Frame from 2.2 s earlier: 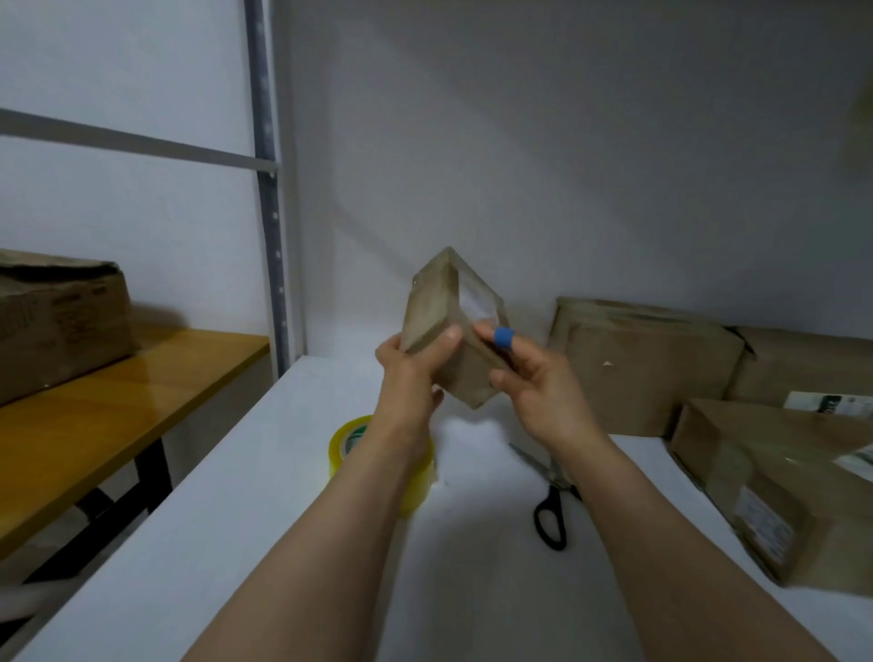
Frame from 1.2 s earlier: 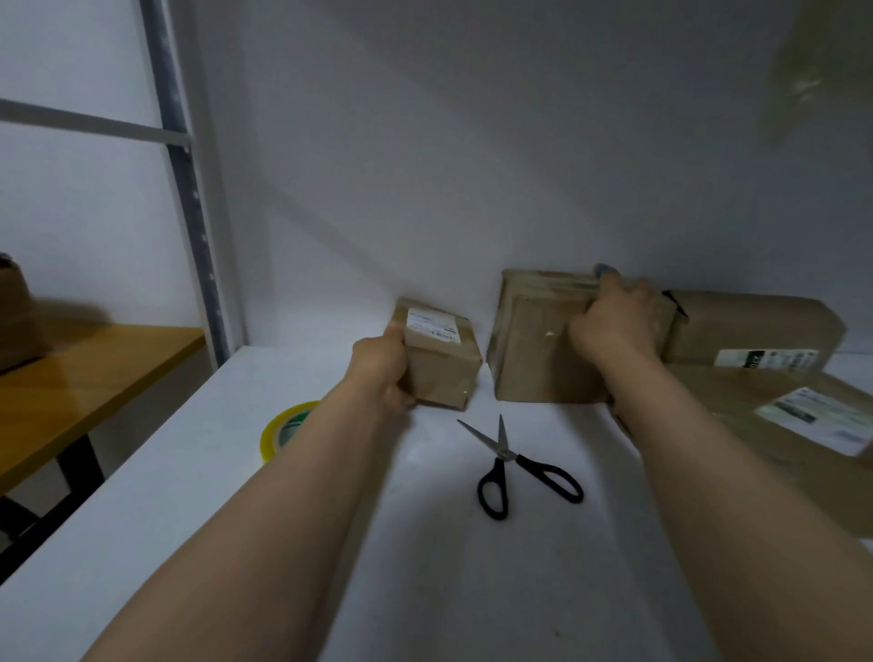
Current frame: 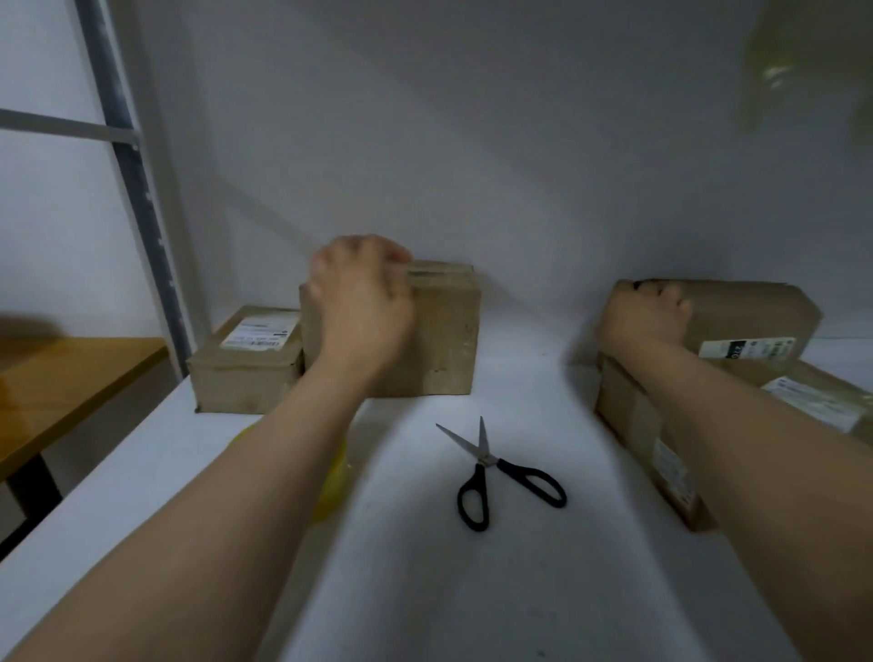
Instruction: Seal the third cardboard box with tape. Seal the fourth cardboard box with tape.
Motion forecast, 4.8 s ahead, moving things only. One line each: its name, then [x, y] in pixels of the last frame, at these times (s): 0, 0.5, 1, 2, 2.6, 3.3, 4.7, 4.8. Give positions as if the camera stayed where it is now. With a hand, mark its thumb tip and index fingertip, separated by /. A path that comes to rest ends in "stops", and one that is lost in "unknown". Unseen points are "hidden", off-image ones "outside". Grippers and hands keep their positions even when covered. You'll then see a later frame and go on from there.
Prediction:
tall taped cardboard box: [402, 332] [319, 322] stops
worn cardboard box with 220 label: [716, 322] [710, 329] [664, 337] [563, 494] [483, 514] [494, 468] hidden hidden
black-handled scissors: [488, 463] [487, 466] [471, 492] [433, 572] stops
left hand: [393, 269]/[403, 260] [511, 443]/[503, 454] [511, 448]/[504, 460] [501, 432]/[417, 327] [452, 387]/[390, 300] [409, 457]/[395, 326] [413, 411]/[378, 290] [410, 391]/[382, 289]
right hand: [621, 320]/[631, 298] [636, 306]/[653, 292] [614, 312]/[611, 296] [553, 324]/[556, 354] [588, 290]/[565, 319] [626, 305]/[611, 334] [591, 315]/[572, 293] [593, 315]/[572, 303]

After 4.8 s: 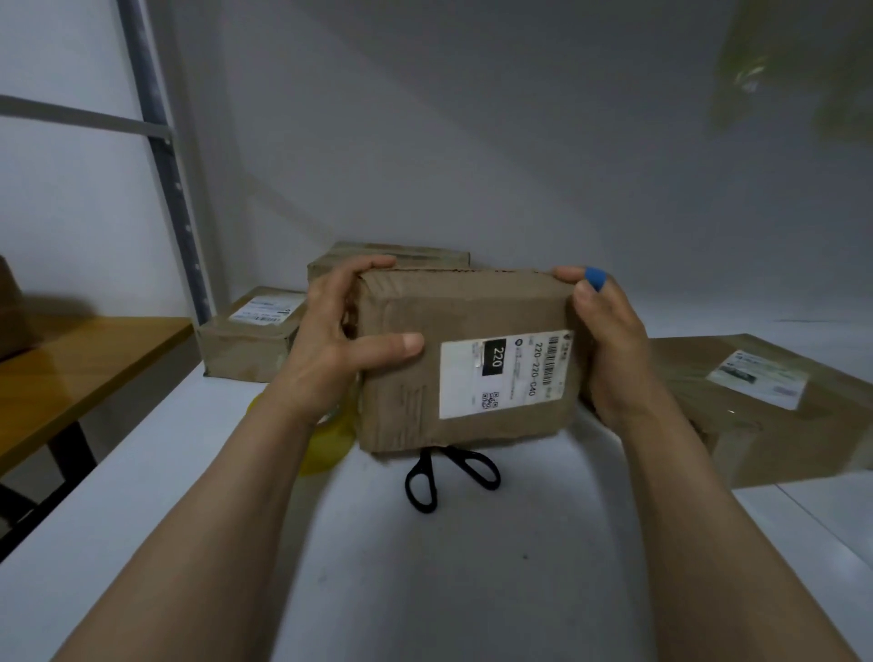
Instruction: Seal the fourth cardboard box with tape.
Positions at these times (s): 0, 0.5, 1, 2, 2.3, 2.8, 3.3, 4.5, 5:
worn cardboard box with 220 label: [468, 359] [489, 366] [462, 345] [482, 343] [473, 335] [462, 325] [483, 346] [488, 352] [488, 352]
black-handled scissors: [435, 455] [435, 455] [435, 455] [435, 455] [435, 455] [422, 446] [419, 527] stops
left hand: [419, 340]/[395, 260] [384, 287]/[408, 303] [358, 280]/[383, 320] [396, 306]/[421, 316] [388, 299]/[407, 316] [374, 293]/[396, 317] [395, 307]/[417, 329] [405, 304]/[422, 285] [399, 285]/[403, 294]
right hand: [571, 282]/[555, 274] [572, 300]/[547, 300] [613, 326]/[536, 289] [612, 298]/[536, 318] [602, 328]/[561, 361] [390, 473]/[421, 443] [430, 563]/[410, 544] [466, 357]/[459, 328] [471, 355]/[455, 329]

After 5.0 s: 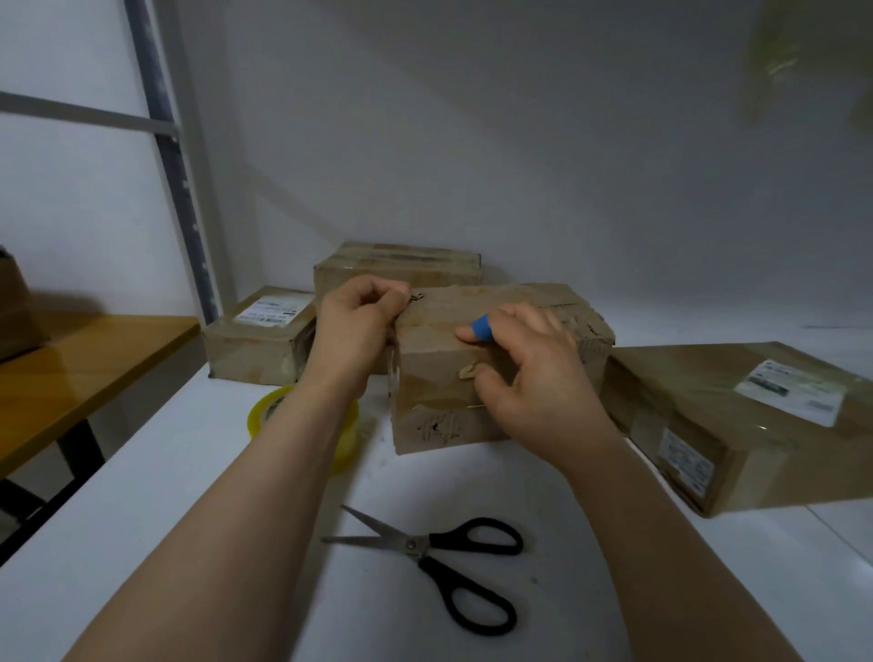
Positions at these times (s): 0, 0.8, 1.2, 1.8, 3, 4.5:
worn cardboard box with 220 label: [498, 362] [492, 356] [491, 353] [478, 356] [407, 359] [407, 359]
roll of yellowish packing tape: [301, 427] [301, 427] [301, 427] [301, 427] [280, 374] [460, 426]
left hand: [406, 288]/[410, 298] [410, 287]/[418, 289] [412, 288]/[422, 283] [419, 286]/[423, 285] [254, 344]/[269, 343] [397, 275]/[408, 256]
right hand: [480, 364]/[463, 336] [479, 363]/[463, 333] [473, 360]/[461, 333] [457, 352]/[445, 310] [371, 424]/[379, 444] [448, 360]/[439, 405]

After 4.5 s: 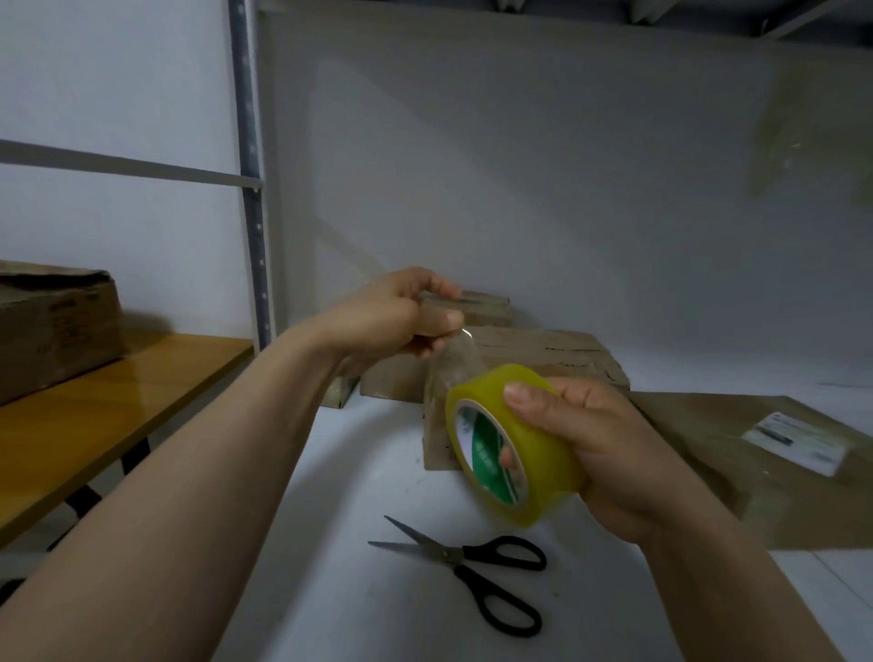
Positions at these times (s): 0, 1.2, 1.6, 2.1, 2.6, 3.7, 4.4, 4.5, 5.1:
roll of yellowish packing tape: [513, 444] [518, 318] [494, 313] [502, 309] [507, 311] [498, 320] [504, 324] stops
left hand: [451, 319]/[460, 304] [444, 298]/[444, 305] [427, 304]/[431, 311] [424, 321]/[424, 323] [433, 322]/[436, 331] [398, 322]/[401, 316] [414, 352]/[414, 348] [415, 355]/[416, 349] [424, 363]/[425, 357]
right hand: [505, 392]/[492, 428] [580, 274]/[541, 306] [520, 306]/[510, 304] [515, 309]/[534, 295] [534, 292]/[539, 292] [509, 330]/[525, 297] [538, 310]/[537, 284] [539, 310]/[538, 284] [544, 312]/[543, 286]

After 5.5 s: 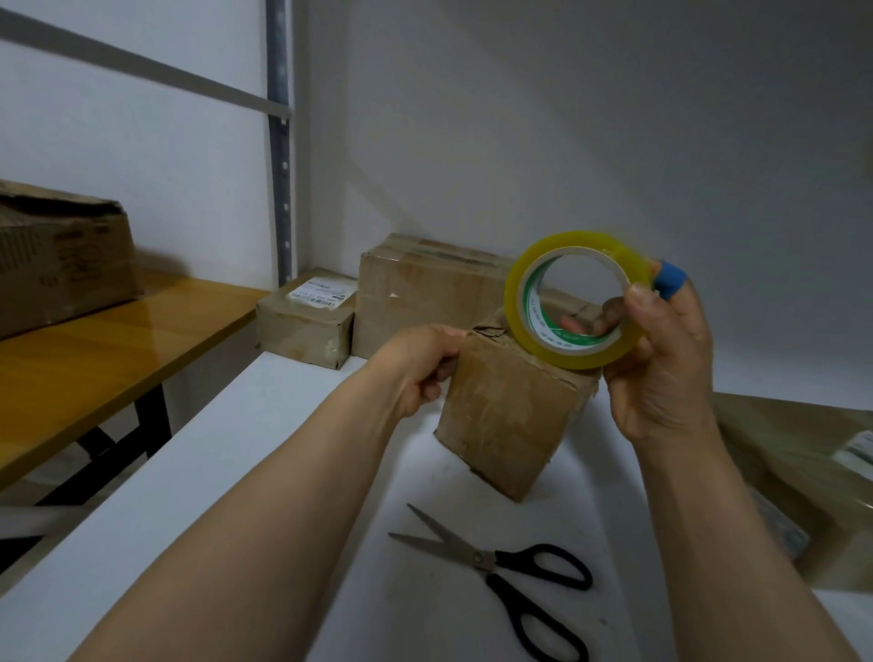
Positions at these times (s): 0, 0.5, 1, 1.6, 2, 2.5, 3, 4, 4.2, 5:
worn cardboard box with 220 label: [516, 407] [516, 407] [541, 399] [537, 394] [533, 389] [550, 381] stops
roll of yellowish packing tape: [577, 300] [565, 296] [544, 287] [552, 293] [601, 355] [593, 412] [583, 420] [538, 467] [538, 464] [545, 364]
left hand: [459, 353]/[473, 346] [452, 335]/[438, 324] [569, 412]/[458, 269] [532, 410]/[458, 271] [524, 406]/[459, 274] [523, 409]/[488, 308] [514, 406]/[508, 293] [483, 398]/[518, 296] [496, 419]/[498, 302] [473, 366]/[457, 316]
right hand: [619, 287]/[621, 257] [606, 274]/[602, 257] [579, 282]/[578, 252] [561, 251]/[561, 270] [618, 299]/[609, 328] [612, 400]/[590, 377] [594, 427]/[566, 394] [528, 412]/[513, 423] [530, 409]/[514, 414] [569, 362]/[537, 347]

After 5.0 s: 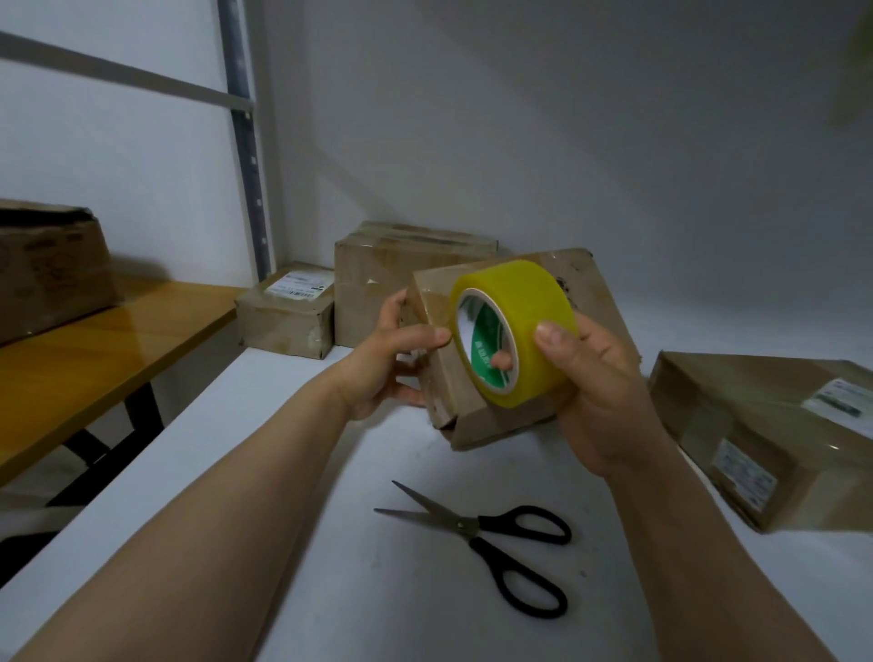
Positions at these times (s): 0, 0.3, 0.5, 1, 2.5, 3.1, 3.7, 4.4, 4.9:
worn cardboard box with 220 label: [525, 348] [524, 349] [522, 352] [522, 385] [536, 388] stops
roll of yellowish packing tape: [511, 333] [513, 330] [508, 317] [501, 284] [492, 293] stops
left hand: [447, 342]/[432, 296] [449, 337]/[431, 300] [448, 335]/[434, 307] [443, 320]/[429, 354] [489, 462]/[461, 301] [496, 453]/[465, 310] [497, 441]/[470, 317] [502, 467]/[475, 309] [522, 430]/[470, 316]
right hand: [528, 326]/[500, 315] [536, 366]/[496, 317] [522, 373]/[498, 304] [510, 342]/[517, 300] [514, 388]/[510, 362] [521, 372]/[512, 356] [518, 412]/[533, 326] [535, 380]/[534, 348] [535, 372]/[533, 348]

